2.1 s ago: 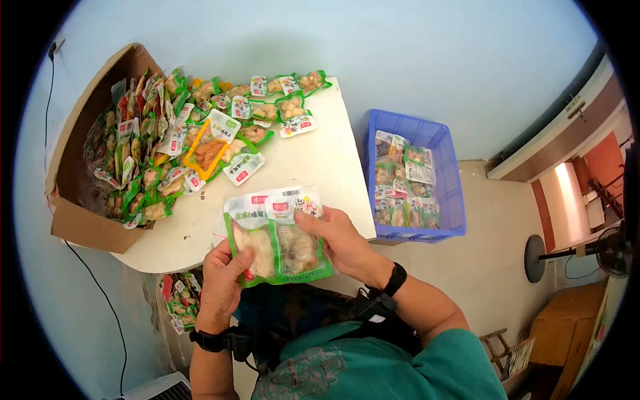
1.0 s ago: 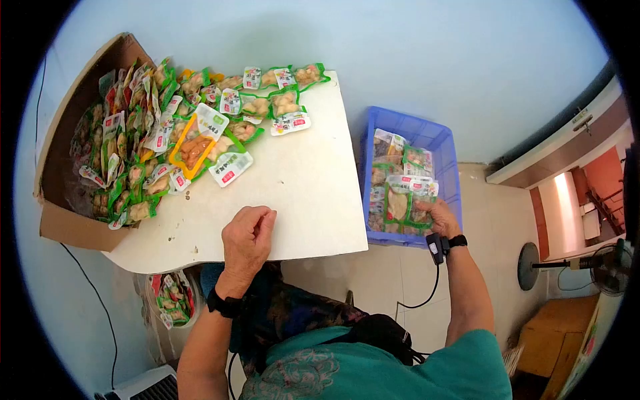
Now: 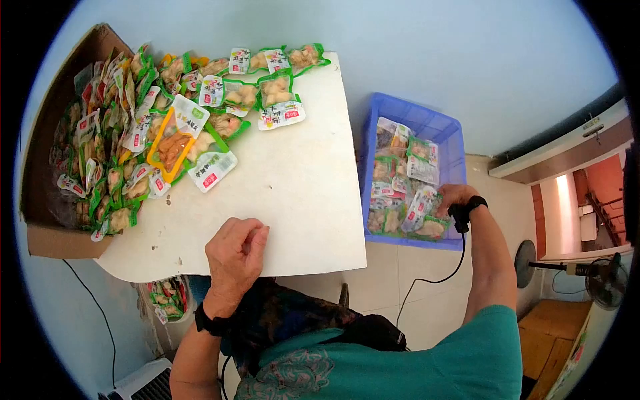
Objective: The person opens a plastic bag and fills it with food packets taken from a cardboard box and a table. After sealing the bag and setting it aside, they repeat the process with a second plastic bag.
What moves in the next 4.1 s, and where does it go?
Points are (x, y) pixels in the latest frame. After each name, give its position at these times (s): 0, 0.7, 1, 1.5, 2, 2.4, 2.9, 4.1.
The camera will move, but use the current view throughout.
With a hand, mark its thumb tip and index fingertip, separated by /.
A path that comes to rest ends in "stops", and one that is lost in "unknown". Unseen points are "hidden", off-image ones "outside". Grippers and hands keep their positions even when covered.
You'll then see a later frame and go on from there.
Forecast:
clear bag filled with green food packets: (427, 213) (421, 217) (418, 217) (414, 216) (415, 223) hidden hidden hidden
empty clear plastic zip bag: (62, 207) (62, 207) (62, 207) (62, 207) (62, 207) (62, 207) (62, 207) (29, 168)
left hand: (263, 229)/(257, 227) (263, 228)/(258, 228) (263, 228)/(258, 228) (259, 231)/(254, 229) (249, 239)/(245, 239) (187, 272)/(187, 269) (145, 287)/(149, 285) (153, 312)/(148, 303)
right hand: (439, 216)/(437, 198) (431, 217)/(431, 200) (424, 221)/(425, 194) (417, 228)/(419, 200) (409, 198)/(413, 171) (265, 279)/(246, 249) (114, 268)/(96, 251) (57, 173)/(56, 146)

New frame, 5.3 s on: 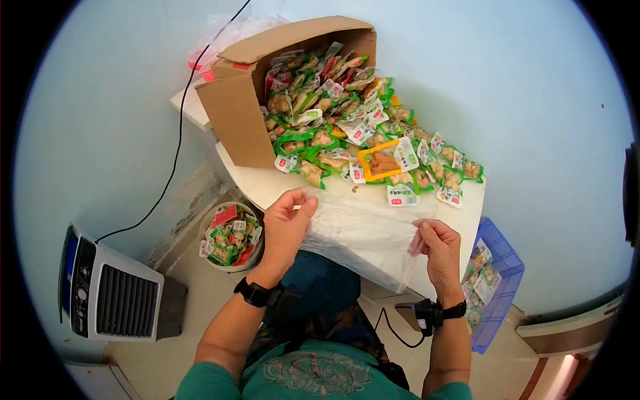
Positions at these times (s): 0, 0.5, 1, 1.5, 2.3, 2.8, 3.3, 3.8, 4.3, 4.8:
empty clear plastic zip bag: (358, 236) (372, 220) (368, 234) (365, 231) (351, 227) (362, 231) (374, 232) (363, 227) stops
left hand: (311, 199)/(312, 197) (320, 211)/(322, 219) (316, 203)/(321, 213) (318, 193)/(318, 199) (287, 225)/(302, 224) (333, 226)/(334, 204) (341, 227)/(340, 206) (407, 259)/(392, 249) (399, 257)/(389, 256) (382, 228)/(375, 229)
right hand: (425, 222)/(414, 225) (429, 217)/(421, 218) (429, 221)/(422, 221) (423, 224)/(419, 227) (403, 266)/(396, 262) (404, 268)/(396, 264) (409, 257)/(412, 242) (407, 252)/(400, 243) (400, 244)/(394, 246) (399, 254)/(406, 249)

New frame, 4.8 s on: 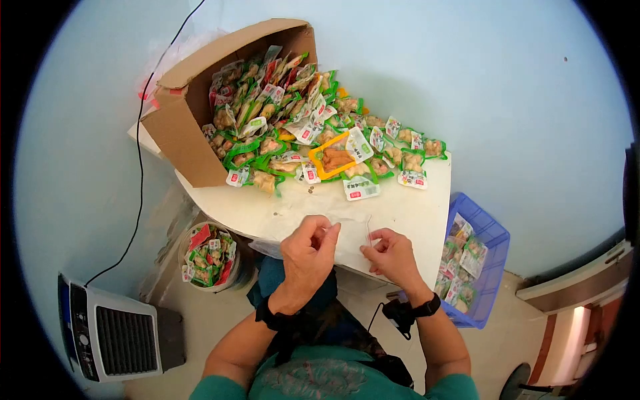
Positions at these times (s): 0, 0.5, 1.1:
left hand: (336, 227)/(329, 229) (343, 233)/(337, 225) (348, 246)/(342, 241)
right hand: (365, 248)/(372, 242) (359, 254)/(357, 242) (361, 158)/(374, 140)

